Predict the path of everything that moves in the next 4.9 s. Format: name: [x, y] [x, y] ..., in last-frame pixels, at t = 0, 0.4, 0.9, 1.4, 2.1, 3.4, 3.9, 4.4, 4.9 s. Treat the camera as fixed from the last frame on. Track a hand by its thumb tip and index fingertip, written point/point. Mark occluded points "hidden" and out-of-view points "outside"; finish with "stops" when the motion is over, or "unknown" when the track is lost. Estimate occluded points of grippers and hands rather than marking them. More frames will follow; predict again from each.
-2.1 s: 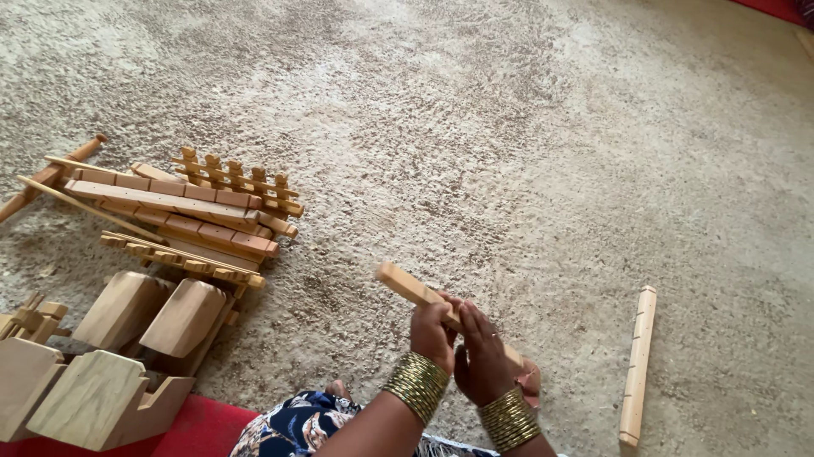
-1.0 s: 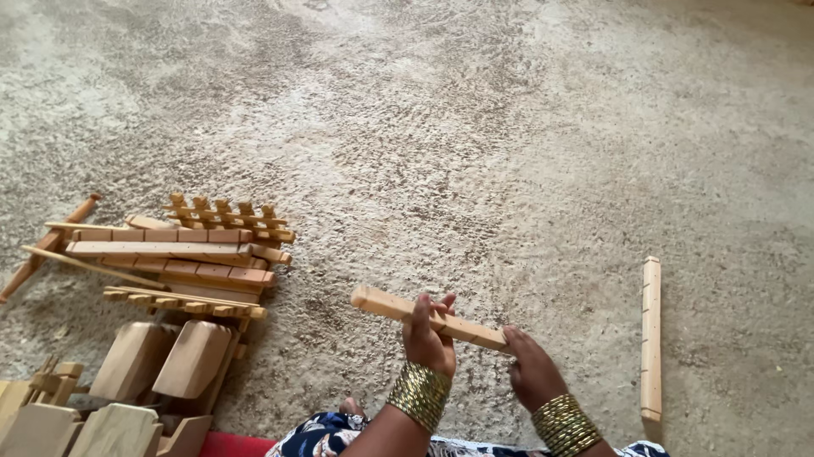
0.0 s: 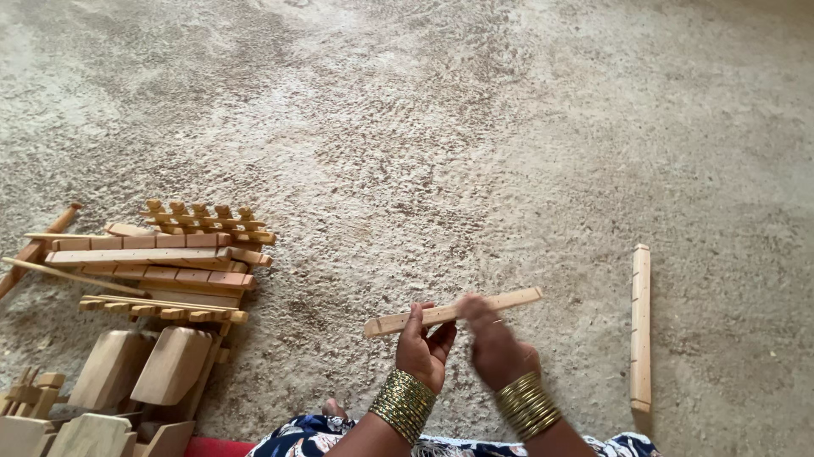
pale grooved wooden bar: [452, 312] [455, 315] [451, 314] [444, 313] [409, 308] [458, 341] [443, 327] [428, 315] [479, 325]
small piece of sandpaper: [468, 305] [463, 309] hidden hidden hidden [450, 305] [436, 319] [432, 336] [473, 294]
left hand: [412, 306]/[432, 305] [426, 319]/[430, 303] [421, 302]/[426, 298] [415, 303]/[419, 301] [368, 290]/[368, 283] [450, 314]/[471, 322] [426, 304]/[451, 315] [411, 295]/[434, 302] [471, 310]/[488, 321]
right hand: [482, 324]/[462, 308] [481, 322]/[467, 308] [539, 312]/[527, 294] [535, 309]/[521, 294] [505, 325]/[493, 323] [464, 334]/[448, 318] [455, 348]/[443, 334] [451, 361]/[435, 345] [479, 316]/[473, 300]

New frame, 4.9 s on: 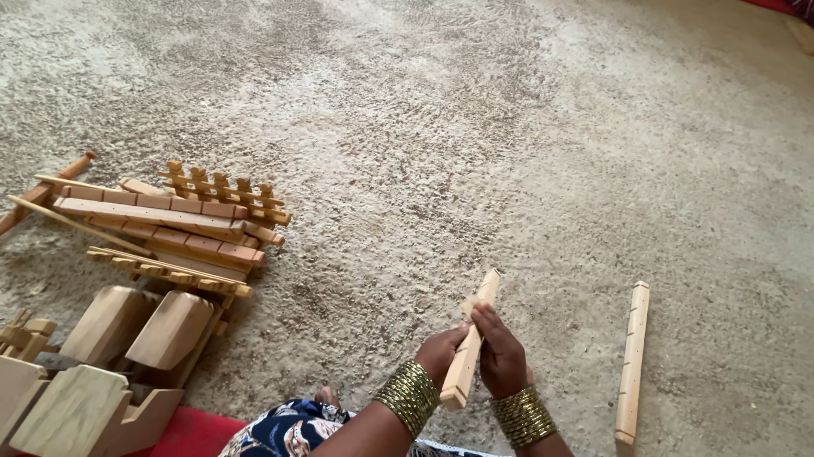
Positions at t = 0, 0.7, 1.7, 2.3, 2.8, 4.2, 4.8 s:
pale grooved wooden bar: [472, 338] [493, 354] [438, 307] [478, 344] [492, 362] [680, 364] [668, 342]
pale grooved wooden bar: [632, 362] [632, 362] [632, 362] [632, 362] [632, 362] [676, 375] [675, 348]
small piece of sandpaper: [472, 306] [501, 302] [421, 339] [488, 307] [515, 301] [613, 392] [593, 392]
left hand: [466, 322]/[481, 335] [477, 344]/[485, 351] [432, 300]/[450, 311] [459, 335]/[473, 358] [474, 353]/[486, 372] [597, 392]/[592, 371] [594, 406]/[575, 382]
right hand: [474, 328]/[471, 311] [501, 312]/[498, 296] [442, 367]/[433, 347] [490, 320]/[476, 313] [526, 305]/[519, 290] [611, 401]/[621, 377] [596, 394]/[593, 379]

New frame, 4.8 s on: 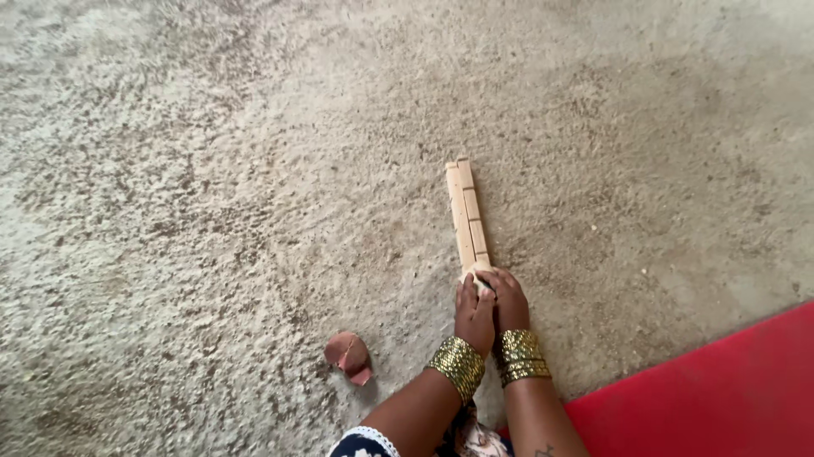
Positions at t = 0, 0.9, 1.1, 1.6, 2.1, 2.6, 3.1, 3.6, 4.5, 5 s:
pale grooved wooden bar: [462, 235] [463, 266] stops
pale grooved wooden bar: [477, 232] [479, 261] stops
reddish grooved wooden bar: outside outside outside outside outside outside outside [10, 393] [254, 358] [226, 347]
small piece of sandpaper: [481, 278] [517, 267] [480, 248] [231, 339] [117, 336] [111, 339] [212, 335] [271, 279] [316, 326] [261, 398]
left hand: [487, 290]/[469, 272] [484, 299]/[468, 282] [361, 321]/[341, 298] [51, 377]/[63, 368] [46, 365]/[71, 357] [73, 354]/[95, 347] [104, 363]/[129, 338] [159, 302]/[183, 291] [301, 332]/[328, 344] [272, 309]/[302, 314]
right hand: [484, 279]/[476, 265] [519, 271]/[511, 256] [486, 252]/[488, 243] [235, 335]/[222, 335] [112, 340]/[109, 338] [99, 359]/[89, 349] [200, 345]/[189, 333] [274, 286]/[264, 271] [336, 325]/[301, 329] [286, 407]/[265, 403]

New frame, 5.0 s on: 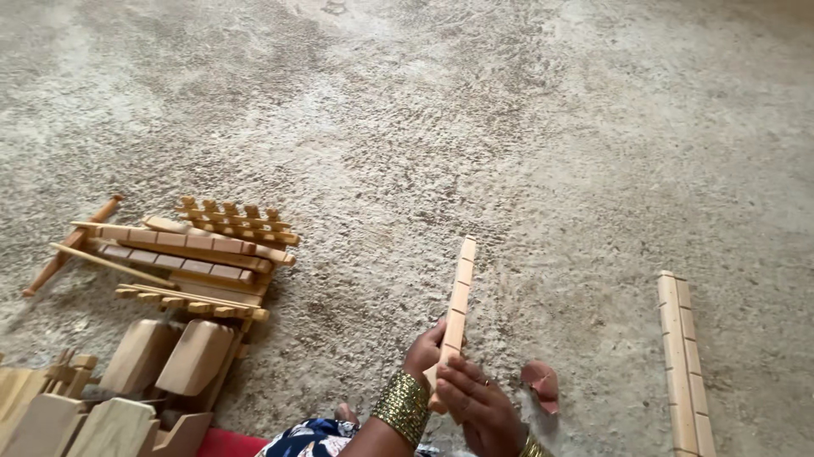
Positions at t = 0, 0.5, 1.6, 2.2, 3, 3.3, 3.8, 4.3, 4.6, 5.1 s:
reddish grooved wooden bar: [455, 322] [482, 336] [488, 337] [452, 314] [482, 342] [474, 355] [479, 380] [456, 331] [479, 346] [455, 319]
small piece of sandpaper: [435, 378] [482, 330] [487, 317] [441, 359] [475, 334] [458, 346] [450, 376] [443, 366] [484, 319] [442, 353]
left hand: [444, 314]/[467, 331] [467, 343]/[482, 344] [475, 336]/[491, 344] [447, 307]/[465, 315] [466, 329]/[483, 335] [460, 323]/[483, 334] [465, 331]/[487, 353] [444, 306]/[467, 321] [469, 321]/[482, 352] [444, 297]/[467, 315]
right hand: [448, 397]/[440, 384] [489, 347]/[480, 335] [500, 336]/[485, 319] [446, 374]/[440, 370] [482, 345]/[467, 331] [478, 357]/[461, 340] [452, 403]/[438, 393] [451, 387]/[439, 367] [493, 343]/[477, 324] [448, 369]/[434, 354]

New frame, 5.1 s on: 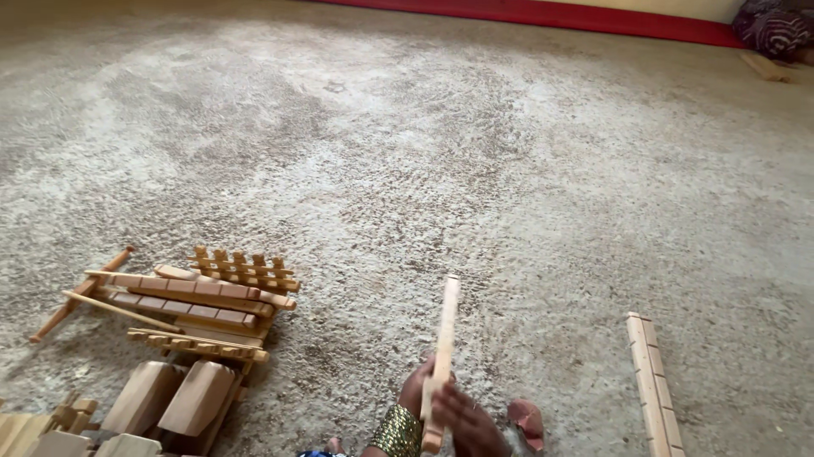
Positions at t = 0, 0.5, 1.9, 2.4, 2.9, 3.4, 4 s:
reddish grooved wooden bar: [444, 359] [447, 363] [440, 362] [481, 385] [469, 373] [430, 353] [425, 359]
small piece of sandpaper: [432, 397] [434, 385] [424, 409] [488, 359] [462, 373] [415, 430] [416, 428]
left hand: [434, 343]/[455, 362] [442, 344]/[462, 359] [433, 349]/[447, 344] [462, 384]/[480, 382] [460, 386]/[468, 378] [418, 349]/[443, 355] [414, 352]/[422, 339]
right hand: [438, 414]/[425, 398] [451, 413]/[435, 394] [441, 424]/[431, 414] [502, 372]/[485, 361] [474, 393]/[462, 386] [427, 440]/[410, 438] [434, 437]/[417, 439]

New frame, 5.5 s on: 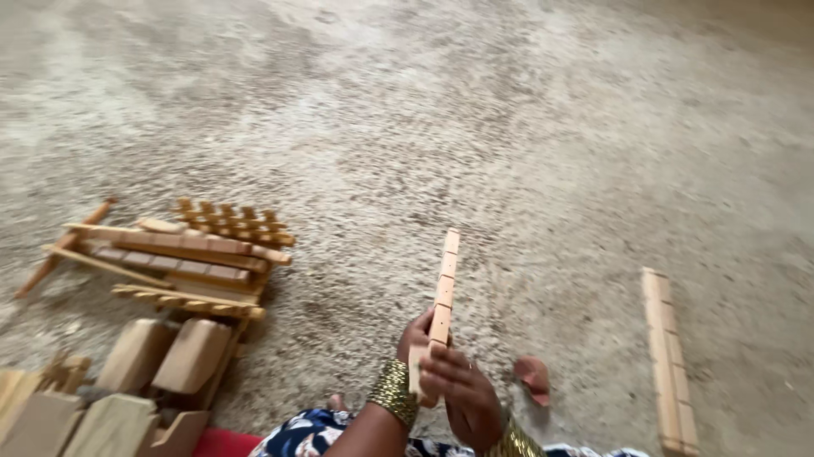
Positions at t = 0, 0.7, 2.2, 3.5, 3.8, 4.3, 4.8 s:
reddish grooved wooden bar: [441, 316] [451, 316] [429, 306] [476, 315] [473, 332] [453, 320] [448, 316]
small piece of sandpaper: [421, 369] [428, 350] [413, 377] [497, 337] [461, 316] [483, 314] [525, 308]
left hand: [433, 305]/[451, 321] [443, 305]/[460, 320] [420, 296]/[439, 310] [469, 347]/[479, 329] [449, 326]/[466, 325] [402, 308]/[434, 308] [407, 314]/[422, 304]
right hand: [442, 379]/[426, 376] [439, 374]/[429, 358] [431, 388]/[415, 384] [489, 334]/[485, 310] [459, 343]/[455, 320] [489, 325]/[481, 305] [530, 327]/[520, 299]

